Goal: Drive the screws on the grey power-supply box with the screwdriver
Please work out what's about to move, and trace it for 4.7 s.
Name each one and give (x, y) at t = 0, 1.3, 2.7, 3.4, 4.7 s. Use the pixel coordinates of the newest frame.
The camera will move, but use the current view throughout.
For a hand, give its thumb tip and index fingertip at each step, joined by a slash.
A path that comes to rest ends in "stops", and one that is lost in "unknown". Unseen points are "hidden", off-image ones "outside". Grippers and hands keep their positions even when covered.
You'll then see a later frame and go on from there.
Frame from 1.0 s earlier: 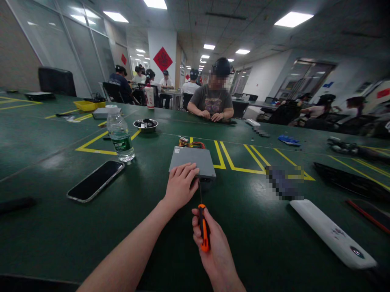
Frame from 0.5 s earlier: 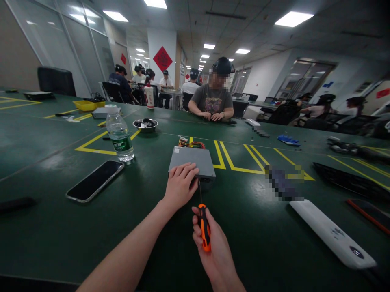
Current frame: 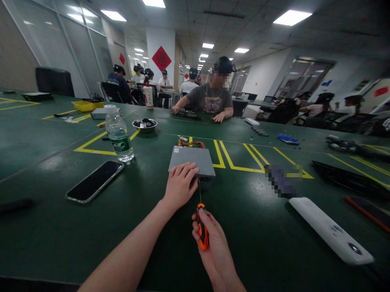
orange and black screwdriver: (201, 217) (203, 216) (218, 217) stops
right hand: (200, 211)/(199, 212) (201, 209)/(199, 213) (218, 209)/(212, 214) (214, 215)/(213, 213) (216, 209)/(210, 212)

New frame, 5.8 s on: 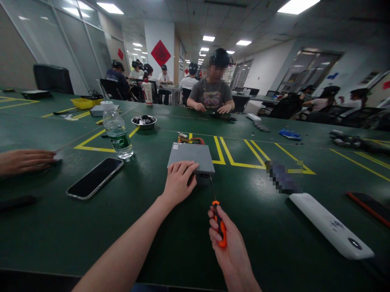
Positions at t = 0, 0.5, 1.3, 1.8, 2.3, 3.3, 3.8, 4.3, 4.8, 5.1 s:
orange and black screwdriver: (218, 213) (217, 212) (218, 214) (206, 213) (206, 212) (203, 212) stops
right hand: (216, 205)/(213, 206) (217, 205)/(213, 207) (216, 206)/(211, 207) (206, 204)/(199, 207) (204, 202)/(200, 206) (204, 202)/(198, 206) stops

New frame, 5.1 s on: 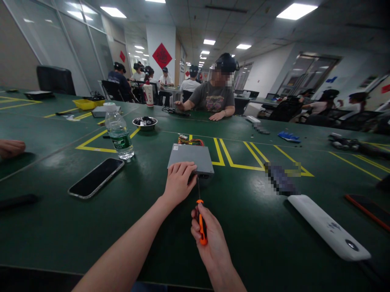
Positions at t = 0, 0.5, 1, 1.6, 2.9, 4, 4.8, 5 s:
orange and black screwdriver: (200, 212) (201, 211) (202, 212) (214, 215) stops
right hand: (201, 202)/(197, 208) (200, 204)/(197, 208) (202, 202)/(196, 207) (213, 205)/(207, 209) (216, 202)/(210, 207) (214, 203)/(211, 207) stops

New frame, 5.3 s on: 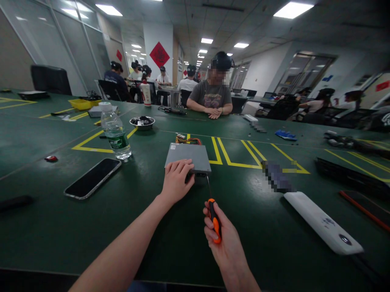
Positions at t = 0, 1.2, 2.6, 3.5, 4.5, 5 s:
orange and black screwdriver: (213, 211) (205, 214) (200, 210) stops
right hand: (213, 204)/(208, 205) (205, 203)/(199, 211) (199, 199)/(194, 204) (201, 203)/(194, 205) (200, 201)/(193, 203) (200, 201)/(198, 204)

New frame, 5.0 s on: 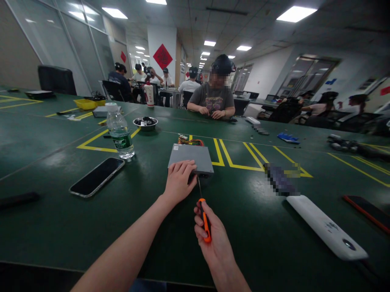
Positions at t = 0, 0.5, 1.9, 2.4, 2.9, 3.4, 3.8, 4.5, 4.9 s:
orange and black screwdriver: (204, 211) (203, 210) (206, 210) (204, 208) (222, 217) (223, 211) (222, 213) stops
right hand: (202, 201)/(200, 205) (198, 204)/(201, 206) (203, 207)/(202, 206) (203, 205)/(203, 204) (221, 211)/(218, 213) (221, 208)/(220, 208) (217, 213)/(222, 206) (216, 213)/(219, 209) (217, 213)/(218, 207)

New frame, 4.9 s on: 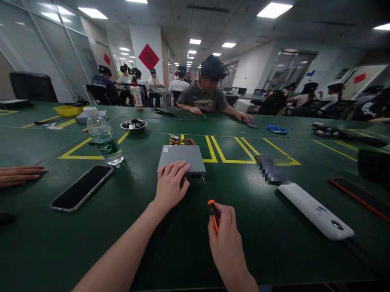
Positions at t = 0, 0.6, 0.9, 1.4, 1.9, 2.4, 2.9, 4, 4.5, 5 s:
orange and black screwdriver: (214, 211) (214, 208) (210, 210) (209, 211) (217, 207) (217, 207) (216, 208) (212, 208) (200, 212) (199, 209)
right hand: (210, 209)/(211, 203) (207, 208)/(210, 209) (210, 203)/(204, 206) (211, 208)/(207, 207) (217, 215)/(215, 201) (215, 215)/(215, 200) (212, 210)/(214, 207) (215, 205)/(212, 207) (199, 206)/(194, 211) (197, 205)/(199, 210)

